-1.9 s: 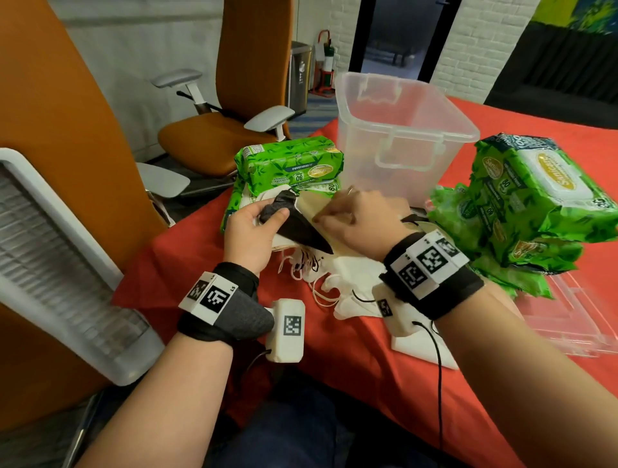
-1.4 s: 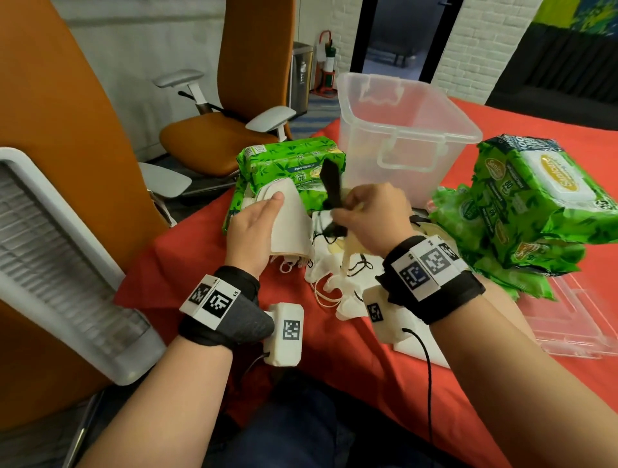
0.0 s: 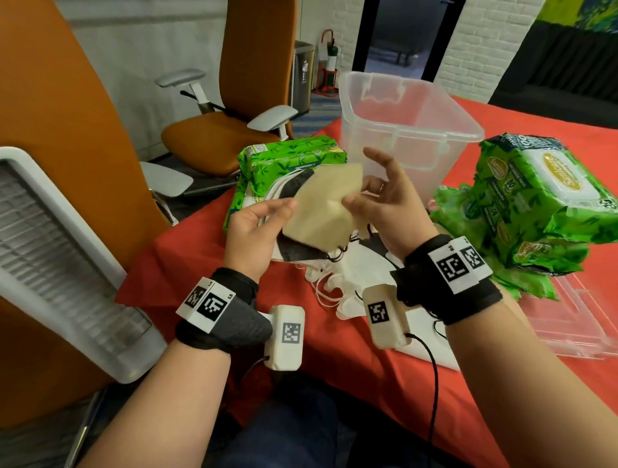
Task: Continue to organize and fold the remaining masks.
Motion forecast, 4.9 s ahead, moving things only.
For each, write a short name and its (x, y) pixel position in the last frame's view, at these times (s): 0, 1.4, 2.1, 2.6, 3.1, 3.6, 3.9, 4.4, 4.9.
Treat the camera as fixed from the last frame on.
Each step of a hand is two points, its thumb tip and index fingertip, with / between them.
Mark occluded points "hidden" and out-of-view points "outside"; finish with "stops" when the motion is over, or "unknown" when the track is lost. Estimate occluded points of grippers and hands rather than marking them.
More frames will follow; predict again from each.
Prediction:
stack of folded face masks: (295, 217) (319, 217) (315, 208) (318, 218) (325, 204) (319, 215) (304, 209) (284, 236) (288, 243)
white face mask: hidden hidden hidden hidden hidden hidden (365, 271) (365, 271) (356, 261)
left hand: (297, 201)/(295, 201) (295, 204)/(303, 183) (284, 199)/(297, 190) (304, 222)/(306, 182) (292, 191)/(269, 180) (312, 224)/(316, 202) (293, 220)/(296, 200) (266, 236)/(287, 216) (267, 241)/(290, 222)
right hand: (343, 203)/(360, 155) (324, 198)/(353, 199) (335, 184)/(355, 175) (309, 214)/(316, 206) (319, 218)/(327, 183) (336, 243)/(336, 191) (357, 235)/(345, 208) (359, 254)/(356, 244) (361, 274)/(373, 255)

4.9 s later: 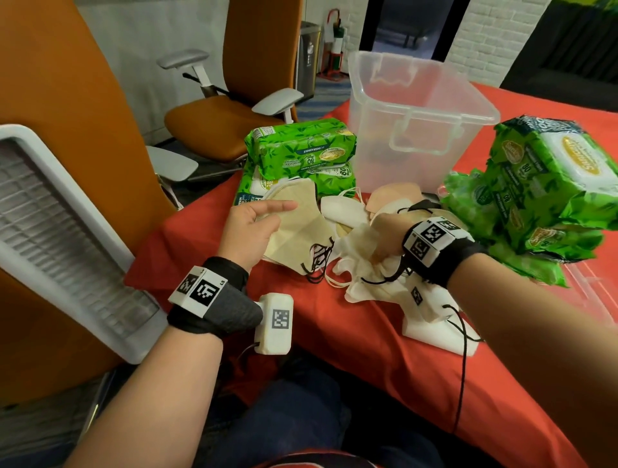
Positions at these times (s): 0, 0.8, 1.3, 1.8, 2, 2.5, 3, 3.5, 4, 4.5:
stack of folded face masks: (297, 227) (322, 194) (321, 222) (310, 215) (312, 213) (314, 212) (317, 237) (323, 248) (321, 240) (316, 211)
white face mask: (365, 246) (349, 184) (313, 180) (306, 182) (316, 183) (318, 185) (317, 179) (320, 179) (323, 180) (327, 180)
black face mask: hidden hidden (345, 193) (353, 201) (371, 188) (354, 203) (330, 214) (340, 212) (351, 207) hidden
left hand: (276, 224)/(300, 205) (370, 224)/(345, 190) (324, 196)/(332, 188) (302, 187)/(308, 177) (295, 188)/(308, 197) (304, 200)/(316, 188) (318, 208)/(322, 190) (333, 222)/(333, 204) (329, 213)/(327, 191) (306, 160)/(327, 175)
right hand: (369, 259)/(381, 241) (325, 188)/(356, 195) (334, 192)/(342, 153) (350, 186)/(369, 191) (373, 172)/(396, 173) (353, 170)/(351, 157) (346, 193)/(338, 181) (334, 188)/(338, 178) (345, 185)/(367, 181) (314, 205)/(316, 196)

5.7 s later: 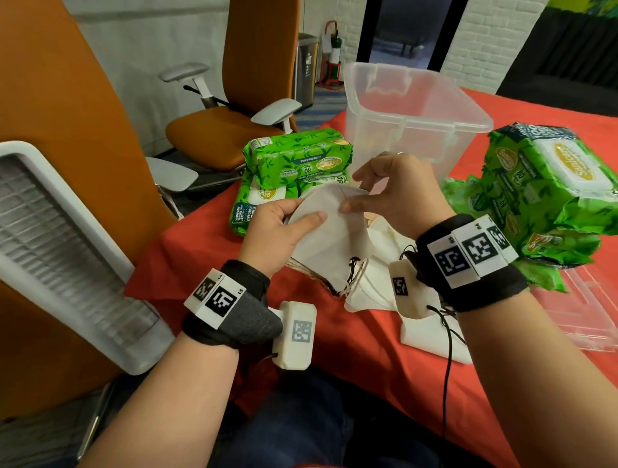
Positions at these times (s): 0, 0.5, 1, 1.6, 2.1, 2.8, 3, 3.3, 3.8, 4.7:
stack of folded face masks: (326, 234) (323, 222) (330, 221) (356, 233) (384, 251) (377, 219) (368, 211) (354, 227) (370, 232) (364, 229)
black face mask: hidden hidden hidden (451, 283) (448, 279) (411, 234) (391, 239) (455, 180) hidden hidden
peach face mask: (516, 307) (516, 307) (516, 307) (503, 318) (495, 324) (435, 266) (409, 273) (460, 226) (412, 271) (416, 221)
left hand: (327, 216)/(326, 206) (302, 189)/(281, 166) (314, 215)/(300, 188) (350, 229)/(353, 221) (376, 251)/(381, 240) (403, 233)/(388, 213) (388, 222)/(380, 206) (350, 216)/(353, 210) (374, 201)/(389, 218) (363, 223)/(376, 214)
right hand: (337, 207)/(359, 195) (318, 229)/(325, 194) (343, 255)/(343, 211) (443, 242)/(446, 229) (470, 295)/(483, 264) (407, 225)/(436, 235) (386, 236)/(410, 243) (468, 176)/(489, 191) (373, 242)/(386, 245) (401, 197)/(423, 199)

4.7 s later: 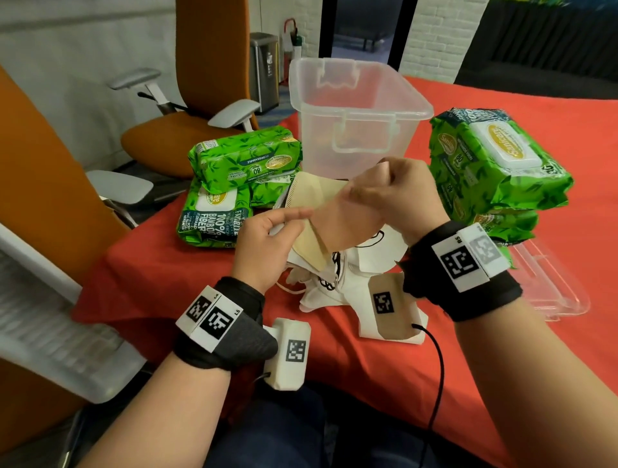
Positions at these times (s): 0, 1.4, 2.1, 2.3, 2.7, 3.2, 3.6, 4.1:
stack of folded face masks: (307, 227) (309, 236) (324, 243) (324, 244) (317, 250) (322, 241) (309, 238) (302, 253)
black face mask: hidden hidden hidden hidden (309, 194) (335, 184) (348, 165) (319, 216)
peach face mask: (348, 214) (316, 226) (332, 236) (333, 237) (320, 238) (322, 237) (306, 233) hidden
left hand: (306, 220)/(317, 209) (305, 223)/(309, 219) (325, 236)/(324, 225) (328, 237)/(319, 214) (315, 234)/(316, 212) (310, 223)/(314, 221) (298, 223)/(304, 204) (302, 217)/(301, 220)
right hand: (340, 190)/(364, 191) (323, 208)/(317, 206) (319, 191)/(334, 187) (311, 205)/(320, 183) (318, 195)/(324, 199) (339, 182)/(352, 186) (362, 156)/(373, 115) (319, 197)/(330, 191)

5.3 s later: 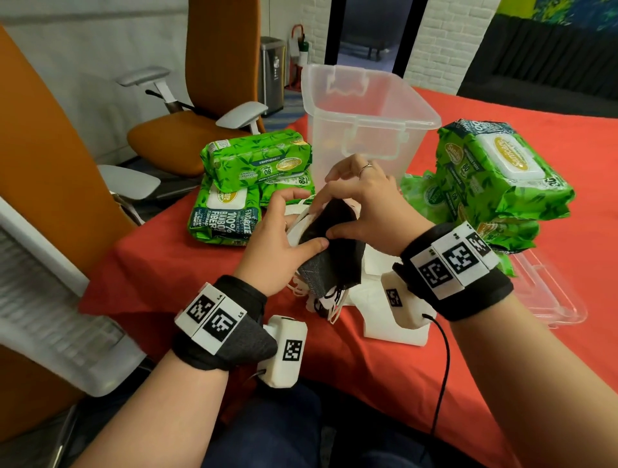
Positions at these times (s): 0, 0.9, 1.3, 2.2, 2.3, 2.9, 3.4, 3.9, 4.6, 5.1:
stack of folded face masks: (326, 246) (310, 245) (327, 227) (332, 249) (332, 247) (315, 219) (325, 228) (320, 240) (278, 218) (279, 218)
black face mask: (331, 246) (355, 202) hidden hidden hidden hidden hidden hidden hidden hidden
left hand: (337, 241)/(319, 192) (288, 227)/(313, 205) (319, 216)/(324, 197) (308, 237)/(321, 213) (303, 238)/(322, 209) (283, 199)/(267, 188) (309, 240)/(307, 191) (314, 239)/(316, 217) (267, 211)/(265, 196) (264, 211)/(262, 194)
right hand: (324, 234)/(304, 207) (378, 187)/(380, 175) (328, 173)/(318, 200) (321, 220)/(329, 155) (321, 218)/(329, 150) (319, 219)/(336, 179) (337, 217)/(377, 159) (339, 218)/(350, 209) (363, 225)/(359, 228) (313, 250)/(324, 256)

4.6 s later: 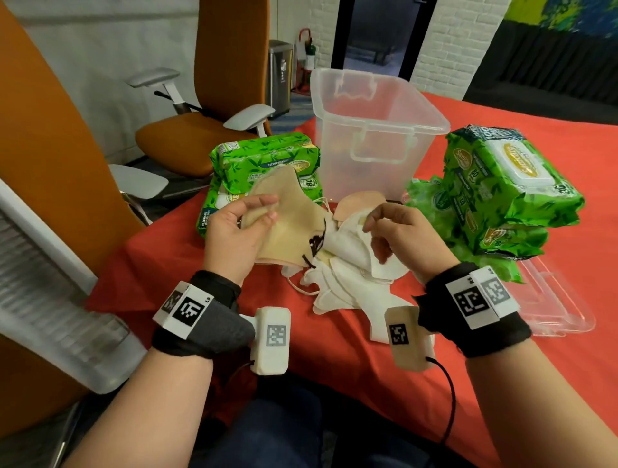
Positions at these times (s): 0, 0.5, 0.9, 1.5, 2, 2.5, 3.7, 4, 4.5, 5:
stack of folded face masks: (288, 220) (288, 220) (283, 220) (309, 212) (309, 218) (311, 229) (301, 225) (302, 227) (292, 224) (295, 212)
beige face mask: hidden hidden hidden hidden hidden hidden (326, 208) (342, 220) (354, 224) (329, 237)
left hand: (276, 213)/(275, 198) (274, 213)/(272, 196) (269, 210)/(269, 193) (249, 192)/(252, 188) (303, 234)/(303, 208) (309, 234)/(313, 216) (318, 228)/(319, 213) (314, 224)/(304, 184) (289, 207)/(302, 203) (308, 223)/(300, 197)
right hand: (372, 229)/(367, 232) (321, 252)/(332, 259) (331, 252)/(337, 236) (328, 220)/(354, 165) (338, 229)/(366, 166) (393, 246)/(408, 218) (322, 219)/(316, 183) (332, 199)/(342, 194) (343, 192)/(345, 182) (326, 229)/(334, 213)

